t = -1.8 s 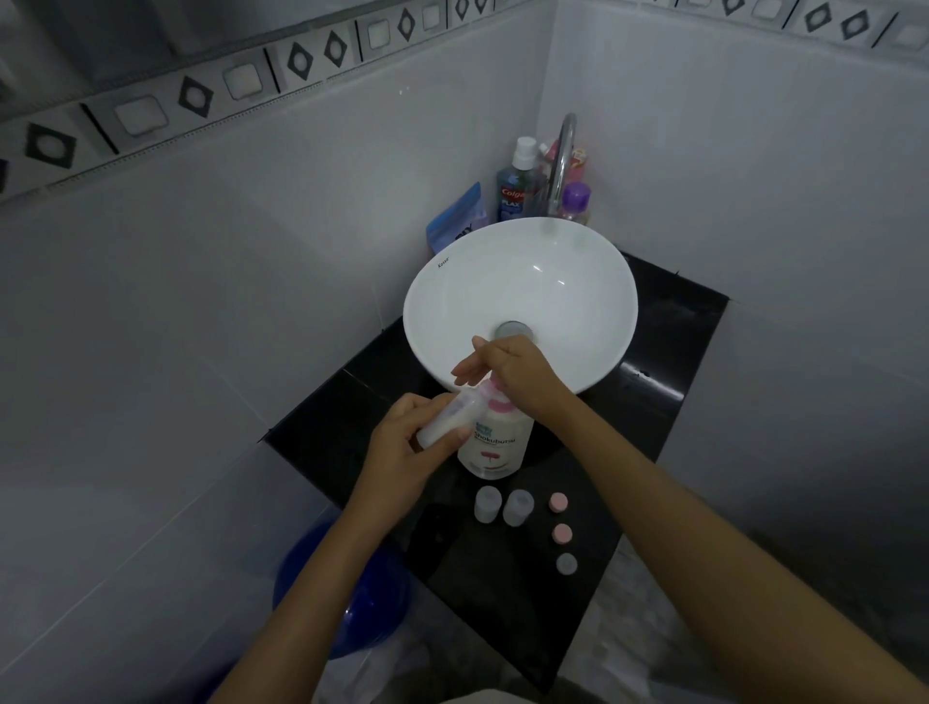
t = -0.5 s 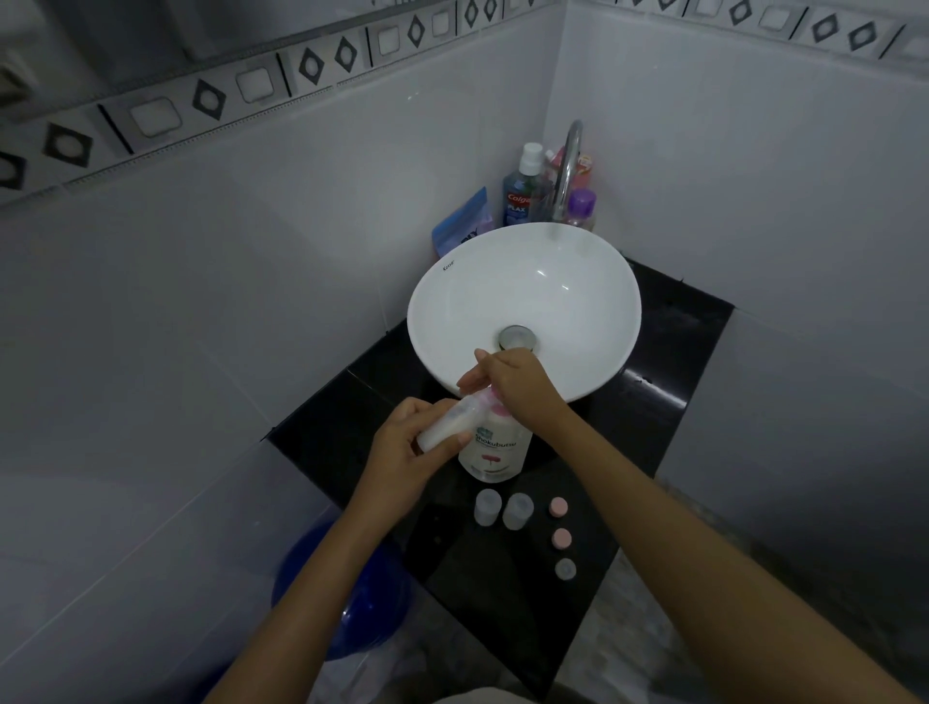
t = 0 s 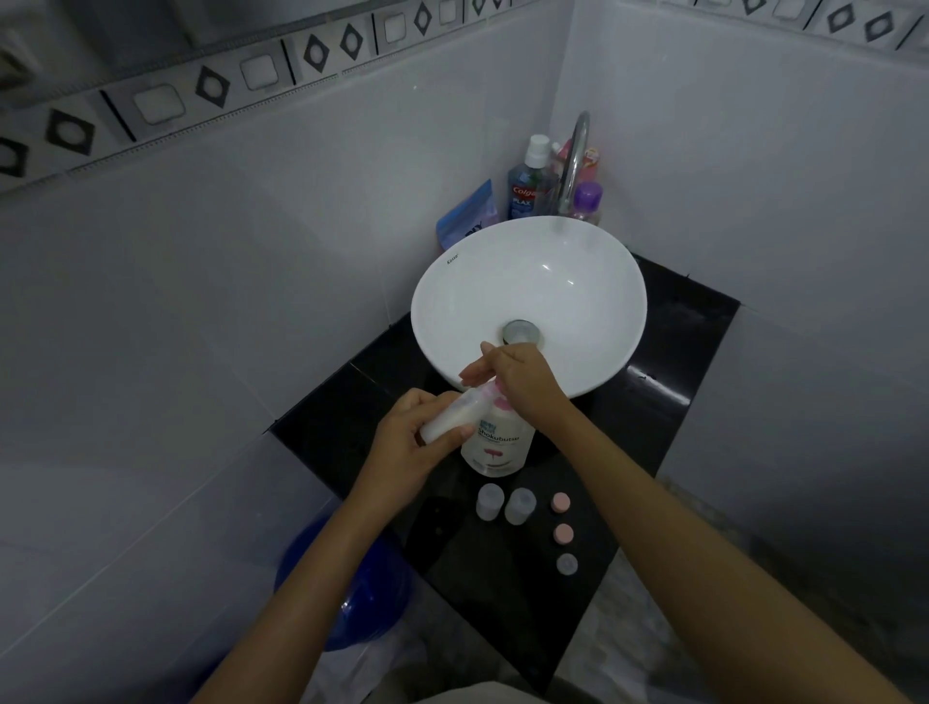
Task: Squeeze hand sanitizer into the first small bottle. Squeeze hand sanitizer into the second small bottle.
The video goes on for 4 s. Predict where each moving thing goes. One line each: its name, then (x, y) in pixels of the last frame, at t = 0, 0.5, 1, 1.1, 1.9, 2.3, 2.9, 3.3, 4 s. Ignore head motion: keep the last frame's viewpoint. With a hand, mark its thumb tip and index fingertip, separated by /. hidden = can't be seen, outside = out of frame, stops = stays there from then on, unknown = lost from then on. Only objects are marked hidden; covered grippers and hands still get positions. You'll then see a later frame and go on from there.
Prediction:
small translucent plastic bottle: (456, 415) (452, 411) (456, 411) (462, 410) (438, 402) (444, 473) (446, 499) stops
small translucent plastic bottle: (489, 502) (489, 502) (489, 502) (489, 502) (489, 502) (489, 502) (489, 502) (488, 501) (451, 415)
left hand: (469, 424)/(469, 389) (469, 419)/(458, 379) (469, 420)/(463, 378) (475, 421)/(470, 377) (441, 416)/(436, 368) (454, 488)/(450, 453) (479, 514)/(467, 458) (496, 507)/(490, 480) (472, 418)/(465, 386)
right hand: (485, 345)/(465, 378) (488, 319)/(468, 343) (488, 332)/(469, 361) stops

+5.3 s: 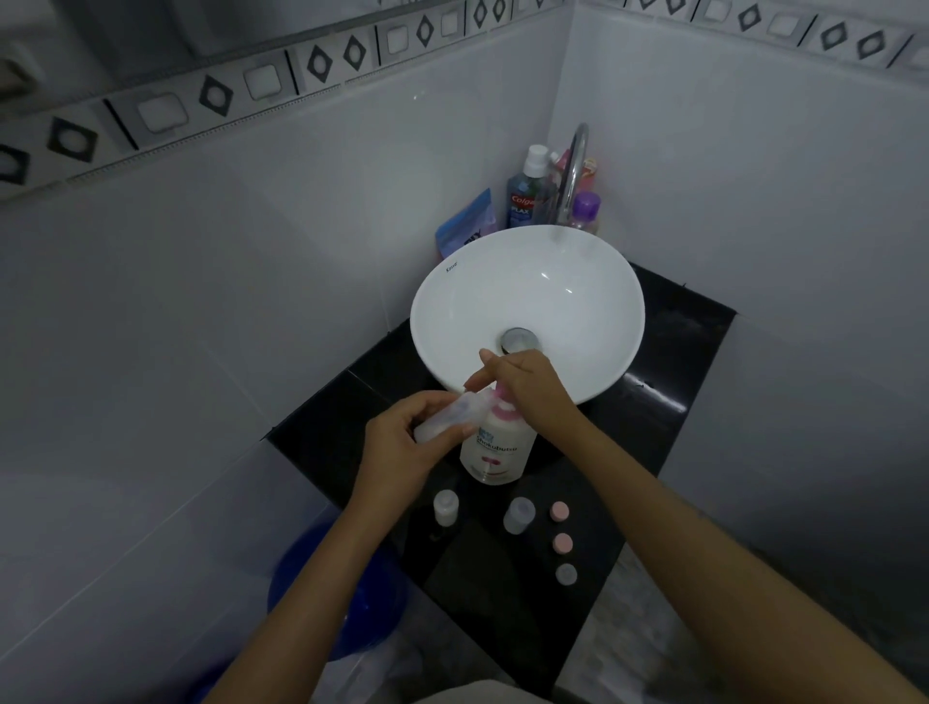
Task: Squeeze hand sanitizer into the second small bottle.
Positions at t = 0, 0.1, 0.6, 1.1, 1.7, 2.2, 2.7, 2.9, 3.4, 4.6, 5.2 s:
small translucent plastic bottle: (453, 415) (452, 412) (455, 414) (457, 415) (456, 411) (457, 413) (457, 418) (455, 409) (459, 415) (459, 441) (487, 504)
left hand: (472, 427)/(463, 397) (474, 422)/(465, 392) (475, 423)/(466, 393) (476, 424)/(466, 394) (477, 420)/(467, 391) (476, 422)/(468, 394) (477, 425)/(471, 398) (476, 417)/(467, 388) (480, 427)/(469, 398) (475, 449)/(463, 420) (495, 514)/(490, 486)

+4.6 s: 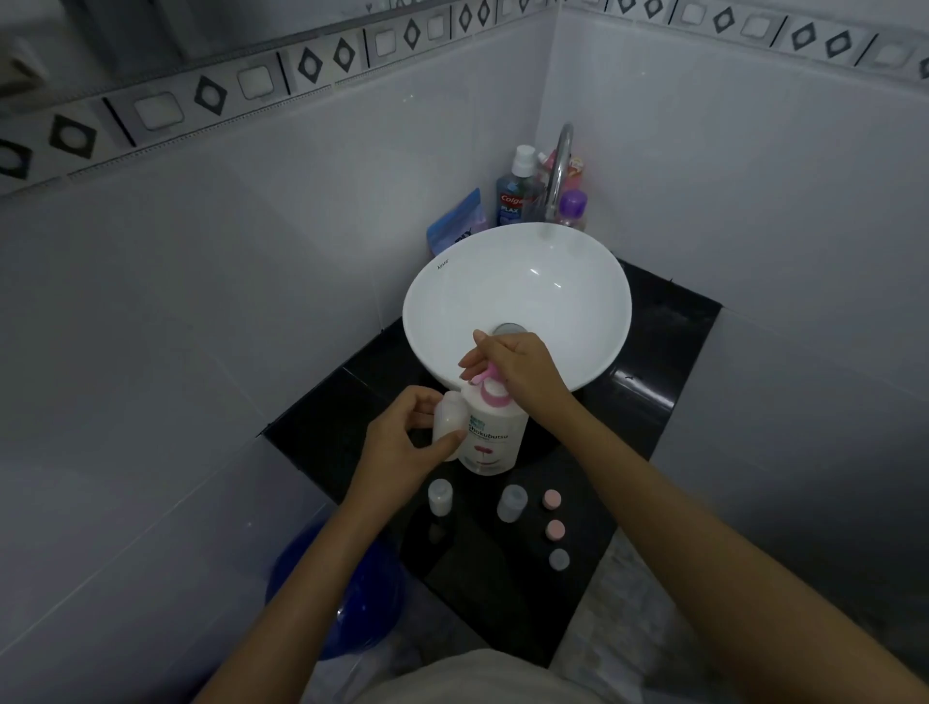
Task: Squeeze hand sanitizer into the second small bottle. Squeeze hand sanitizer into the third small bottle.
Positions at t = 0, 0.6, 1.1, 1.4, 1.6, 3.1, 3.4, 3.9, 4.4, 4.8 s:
small translucent plastic bottle: (450, 424) (480, 489) (475, 499) hidden hidden (471, 497) stops
small translucent plastic bottle: (511, 502) (511, 502) (511, 502) (511, 502) (518, 503) (449, 402) (447, 396) stops
left hand: (466, 433)/(454, 405) (488, 500)/(483, 473) (488, 507)/(486, 469) (522, 511)/(514, 471) (520, 503)/(513, 479) (472, 408)/(467, 384) (470, 403)/(466, 376) (469, 396)/(467, 372) (467, 398)/(464, 374) (469, 402)/(467, 380)

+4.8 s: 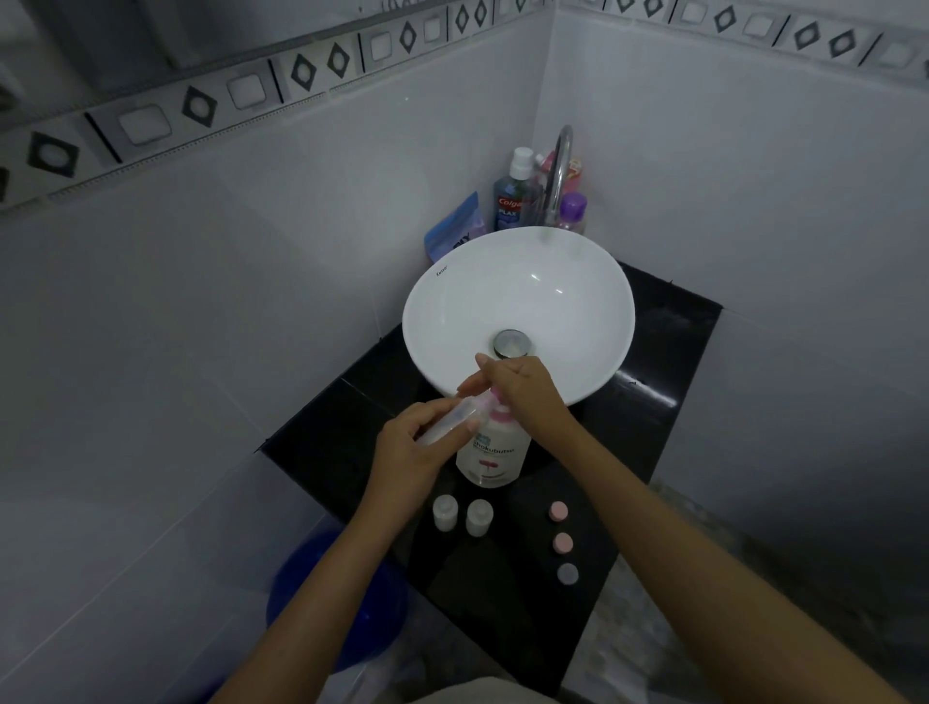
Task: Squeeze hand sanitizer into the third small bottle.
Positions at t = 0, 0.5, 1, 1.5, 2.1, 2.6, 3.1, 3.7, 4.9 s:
small translucent plastic bottle: (456, 418) (458, 422) (458, 423) (460, 420) (457, 424) (460, 431) (437, 422) (457, 440) (465, 500)
left hand: (475, 421)/(473, 397) (477, 424)/(474, 400) (477, 424)/(477, 401) (476, 421)/(477, 398) (476, 424)/(478, 399) (478, 433)/(474, 397) (446, 429)/(443, 395) (475, 445)/(468, 409) (476, 505)/(477, 467)
right hand: (478, 355)/(460, 386) (478, 357)/(460, 394) (481, 357)/(463, 394) (481, 352)/(463, 394) (481, 355)/(462, 390) (480, 341)/(462, 375) (480, 342)/(464, 372) (479, 333)/(469, 353) (548, 462)/(556, 465)

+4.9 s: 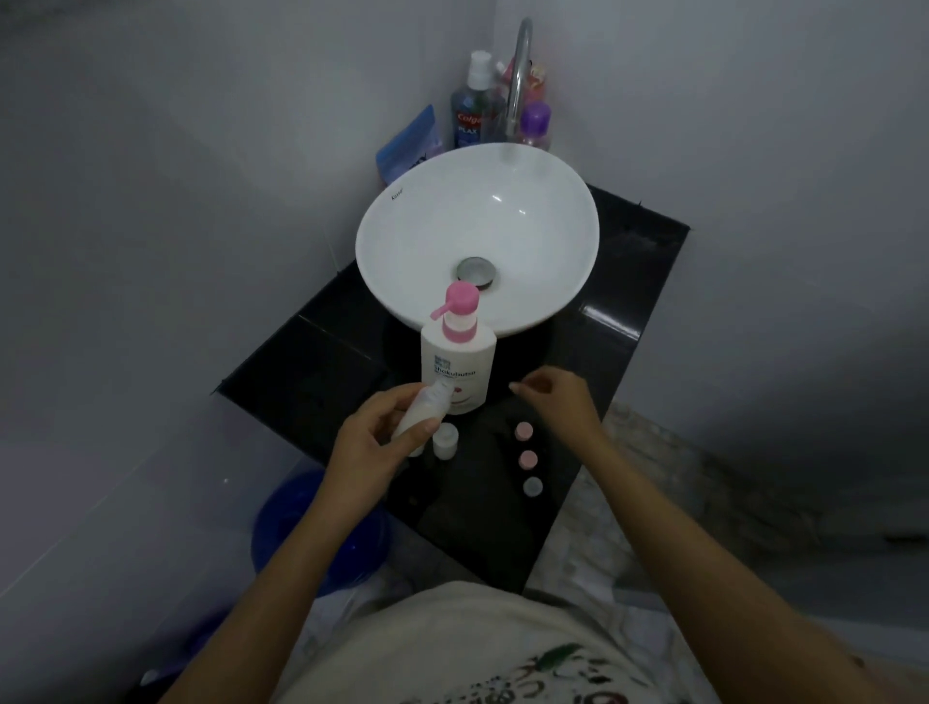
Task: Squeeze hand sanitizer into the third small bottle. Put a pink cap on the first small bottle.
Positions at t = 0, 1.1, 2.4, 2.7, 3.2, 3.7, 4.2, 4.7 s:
small translucent plastic bottle: (422, 415) (446, 430) (457, 445) (457, 445) (452, 446) (451, 445) (454, 450) (482, 441)
small pink cap: (524, 431) (490, 408) (506, 436) (509, 436) (501, 437) (498, 431) (494, 435) (488, 427)
left hand: (434, 420)/(434, 384) (456, 430)/(460, 405) (471, 443)/(480, 418) (471, 444)/(480, 419) (467, 445)/(477, 420) (464, 444)/(471, 418) (481, 472)/(467, 429) (439, 442)/(426, 401)
right hand: (510, 381)/(520, 385) (492, 414)/(485, 392) (506, 418)/(508, 431) (503, 433)/(502, 429) (504, 422)/(500, 421) (504, 424)/(495, 424) (491, 431)/(488, 423) (485, 429)/(487, 415)

